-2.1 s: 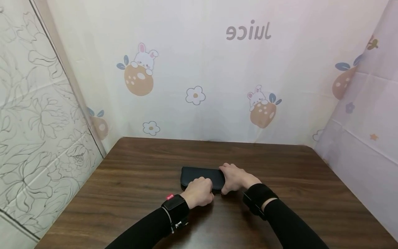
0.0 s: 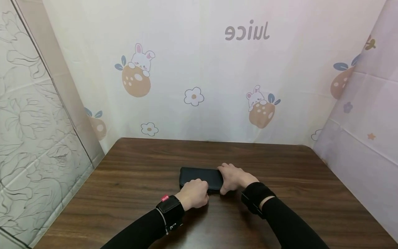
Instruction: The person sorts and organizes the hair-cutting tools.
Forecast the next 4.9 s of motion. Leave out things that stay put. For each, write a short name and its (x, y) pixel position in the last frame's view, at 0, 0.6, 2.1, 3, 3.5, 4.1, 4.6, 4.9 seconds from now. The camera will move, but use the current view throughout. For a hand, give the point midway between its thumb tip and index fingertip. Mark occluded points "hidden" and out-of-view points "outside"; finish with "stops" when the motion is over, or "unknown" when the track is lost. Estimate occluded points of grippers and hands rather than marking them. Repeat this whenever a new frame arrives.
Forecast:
left hand: (211, 198) (208, 198) (205, 198) (205, 198) (205, 198) (202, 198) stops

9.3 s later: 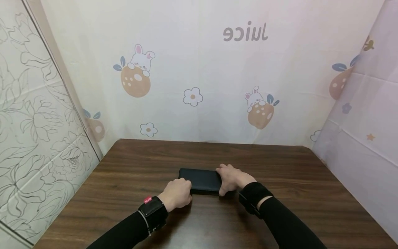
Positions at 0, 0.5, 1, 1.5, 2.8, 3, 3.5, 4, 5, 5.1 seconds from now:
left hand: (192, 197) (189, 196) (189, 197) (188, 196) (184, 193) (183, 192) (183, 193) (182, 192) (180, 189) (180, 188)

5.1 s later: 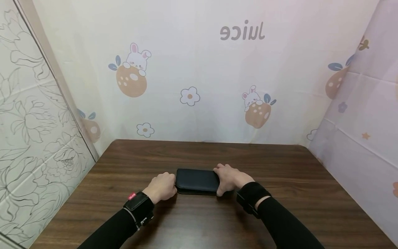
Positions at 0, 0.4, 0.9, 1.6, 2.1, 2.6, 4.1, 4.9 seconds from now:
left hand: (178, 189) (178, 189) (177, 188) (177, 187) (176, 186) (176, 185) (176, 180) (178, 179)

